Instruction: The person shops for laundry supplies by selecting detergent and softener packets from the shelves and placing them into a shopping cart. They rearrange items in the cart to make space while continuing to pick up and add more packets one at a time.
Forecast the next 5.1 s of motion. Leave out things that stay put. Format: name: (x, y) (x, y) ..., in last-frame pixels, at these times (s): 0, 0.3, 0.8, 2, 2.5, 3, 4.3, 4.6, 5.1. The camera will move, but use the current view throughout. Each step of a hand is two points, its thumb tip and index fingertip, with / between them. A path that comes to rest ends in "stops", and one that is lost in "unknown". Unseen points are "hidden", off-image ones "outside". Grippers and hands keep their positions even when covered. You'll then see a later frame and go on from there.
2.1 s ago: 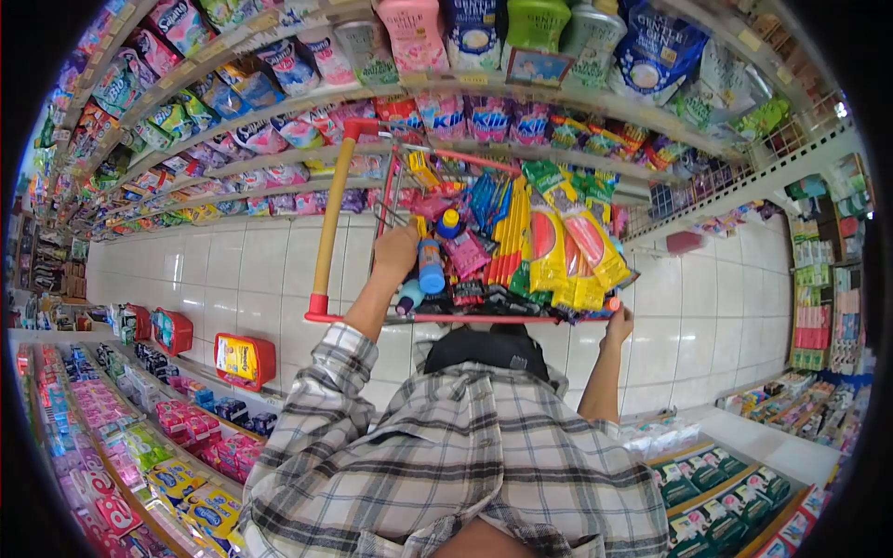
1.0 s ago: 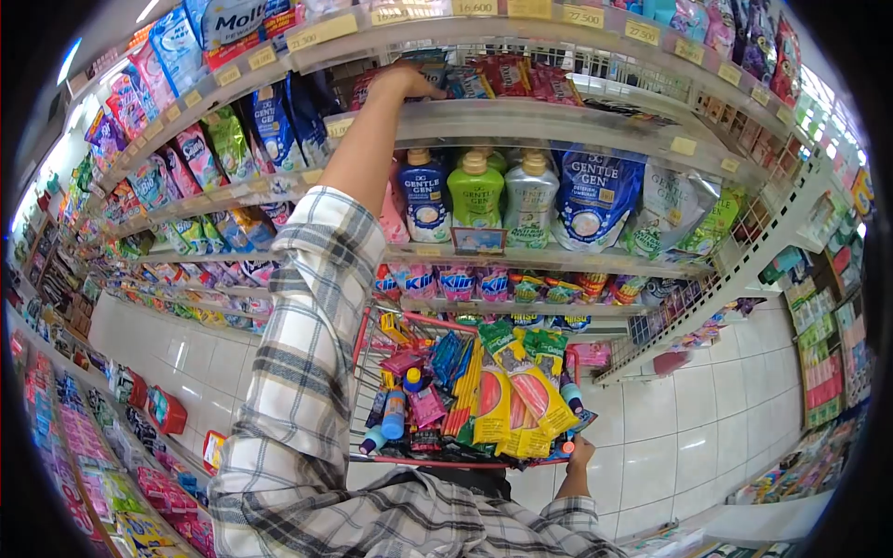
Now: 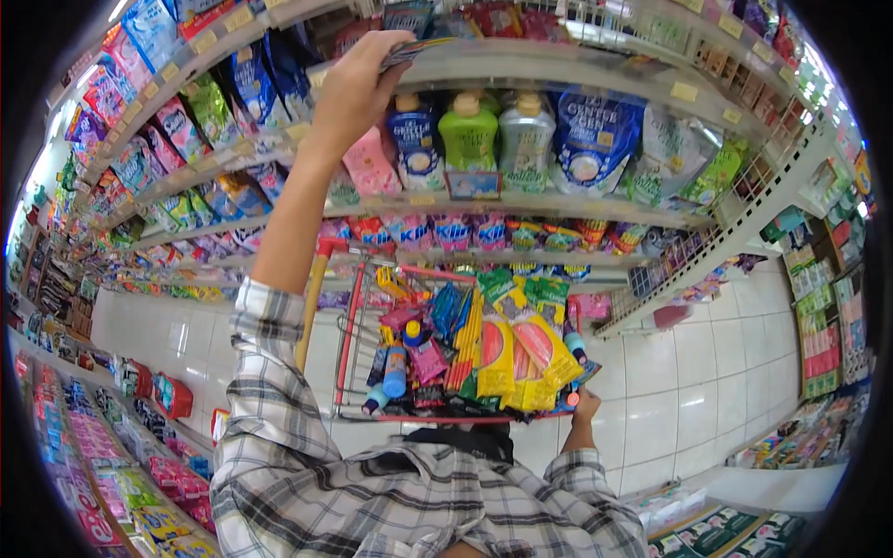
blue Molto softener sachet: (416, 50) (380, 245) (376, 350) (377, 364) (377, 364) (377, 364) hidden hidden hidden
blue Molto softener sachet: hidden hidden hidden (412, 11) (411, 17) (323, 148) (355, 355) (355, 355) hidden
left hand: (410, 74)/(404, 41) (380, 268)/(362, 235) (373, 356)/(375, 334) (426, 49)/(398, 17) (404, 30)/(394, 20) (354, 108)/(353, 94) (385, 270)/(370, 255) (411, 43)/(403, 28) (406, 45)/(372, 24)

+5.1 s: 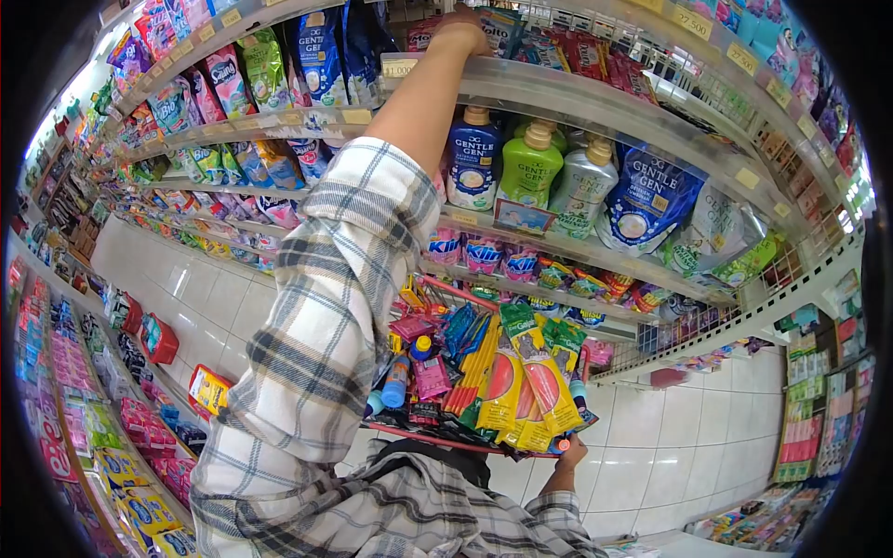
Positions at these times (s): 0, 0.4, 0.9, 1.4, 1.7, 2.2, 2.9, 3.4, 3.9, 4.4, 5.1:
blue Molto softener sachet: (497, 31) (516, 32) (419, 251) (383, 367) (378, 375) (377, 374) (377, 374) (377, 374) hidden hidden hidden
blue Molto softener sachet: hidden hidden hidden hidden hidden hidden (517, 27) (493, 54) (390, 328) (380, 363) (375, 367)
left hand: (489, 56)/(458, 23) (497, 48)/(487, 26) (413, 262)/(408, 233) (374, 369)/(379, 352) (387, 360)/(386, 343) (510, 49)/(502, 34) (515, 45)/(506, 21) (468, 62)/(462, 52) (383, 339)/(375, 331) (386, 360)/(375, 350) (500, 48)/(485, 24)

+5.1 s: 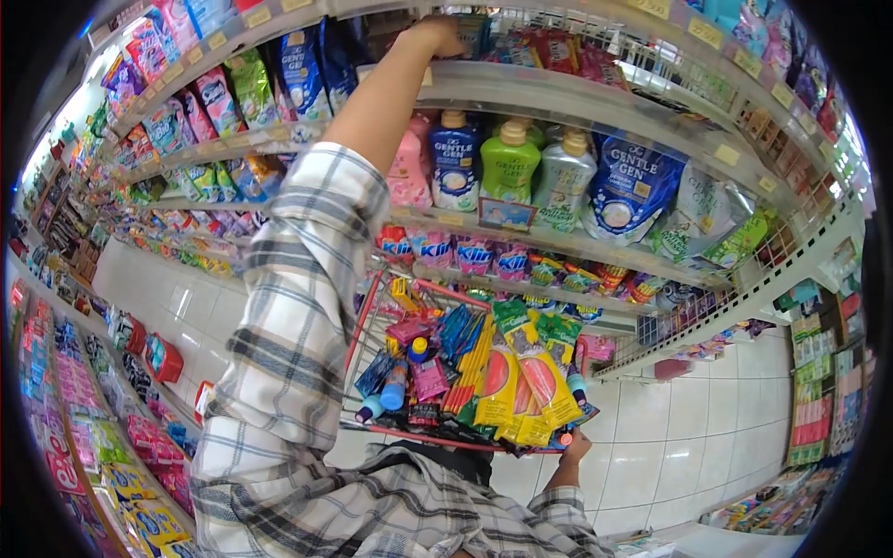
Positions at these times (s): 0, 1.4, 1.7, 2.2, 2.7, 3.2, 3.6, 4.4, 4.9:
blue Molto softener sachet: (472, 33) (394, 307) (379, 354) (377, 372) (377, 372) (377, 372) (377, 372) (377, 372) hidden
blue Molto softener sachet: hidden hidden hidden hidden (473, 32) (476, 32) (483, 29) (451, 48) (382, 320)
left hand: (471, 52)/(456, 30) (385, 316)/(385, 292) (368, 355)/(376, 333) (392, 331)/(390, 321) (476, 43)/(467, 30) (483, 55)/(454, 26) (488, 50)/(470, 15) (447, 59)/(453, 18) (373, 330)/(387, 323)

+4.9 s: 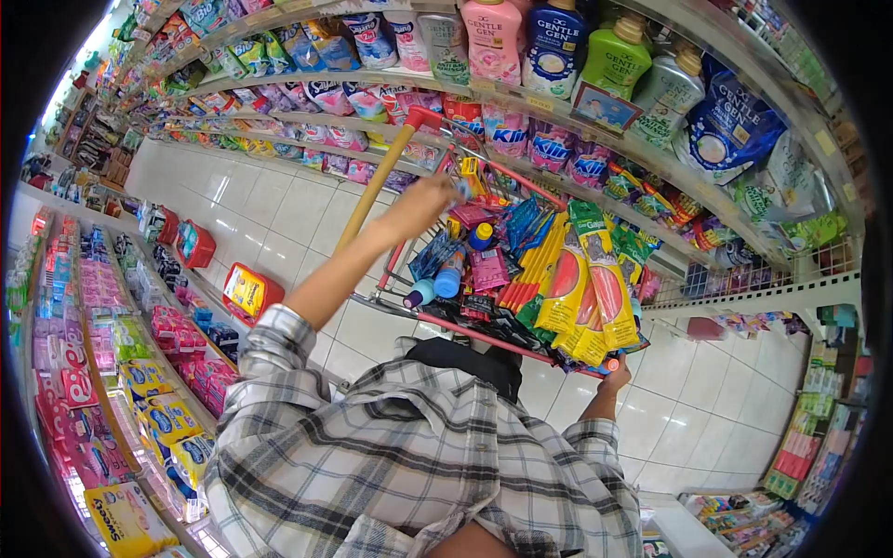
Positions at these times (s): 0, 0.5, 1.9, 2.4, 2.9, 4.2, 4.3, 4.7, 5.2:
blue Molto softener sachet: (456, 193) (438, 244) (437, 250) (437, 250) (437, 250) hidden hidden hidden hidden
pink softener sachet: hidden hidden outside outside outside (438, 250) stops
left hand: (443, 203)/(461, 197) (429, 236)/(444, 226) outside outside (440, 13)/(435, 3) (472, 161)/(450, 151) (505, 52)/(482, 42) outside outside

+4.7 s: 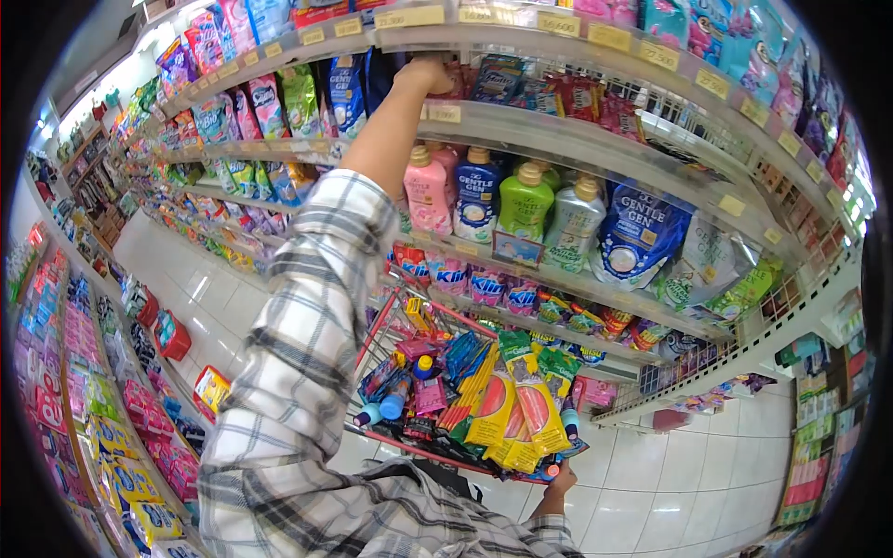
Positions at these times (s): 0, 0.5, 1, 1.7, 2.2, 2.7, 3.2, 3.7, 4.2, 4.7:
pink softener sachet: (449, 77) (451, 69) (453, 96) (379, 374) (380, 375) (379, 377) (379, 377) (379, 377) (379, 377) hidden
pink softener sachet: hidden hidden hidden hidden hidden hidden (451, 79) (446, 81) (455, 73) (379, 306)
left hand: (458, 87)/(441, 69) (451, 94)/(433, 70) (425, 109)/(428, 97) (364, 371)/(366, 363) (363, 375)/(365, 368) (397, 262)/(391, 238) (446, 95)/(432, 81) (442, 98)/(421, 74) (431, 84)/(426, 74) (363, 314)/(359, 311)

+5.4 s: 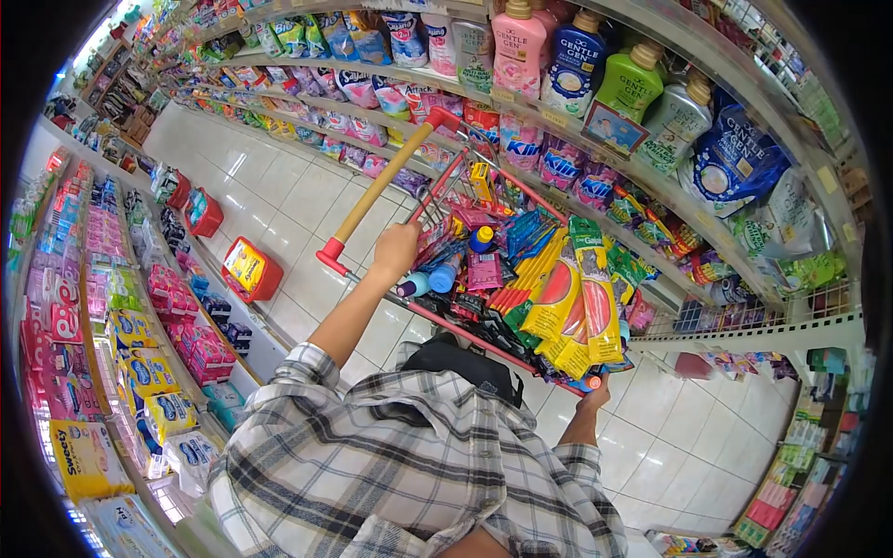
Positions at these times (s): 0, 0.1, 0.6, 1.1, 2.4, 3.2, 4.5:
red shopping cart: (505, 273) (505, 273) (509, 274) (500, 258) (467, 225) (464, 248) (400, 250)
pink softener sachet: hidden hidden hidden outside outside (490, 225) hidden
left hand: (419, 241)/(413, 234) (421, 246)/(415, 239) (429, 224)/(418, 214) (401, 166)/(386, 143) (401, 173)/(393, 150) (390, 176)/(390, 148) (301, 170)/(293, 159)
right hand: (606, 371)/(597, 371) (606, 371)/(597, 371) (607, 371)/(597, 372) (651, 415)/(646, 415) outside (510, 228)/(499, 206) (472, 329)/(465, 326)

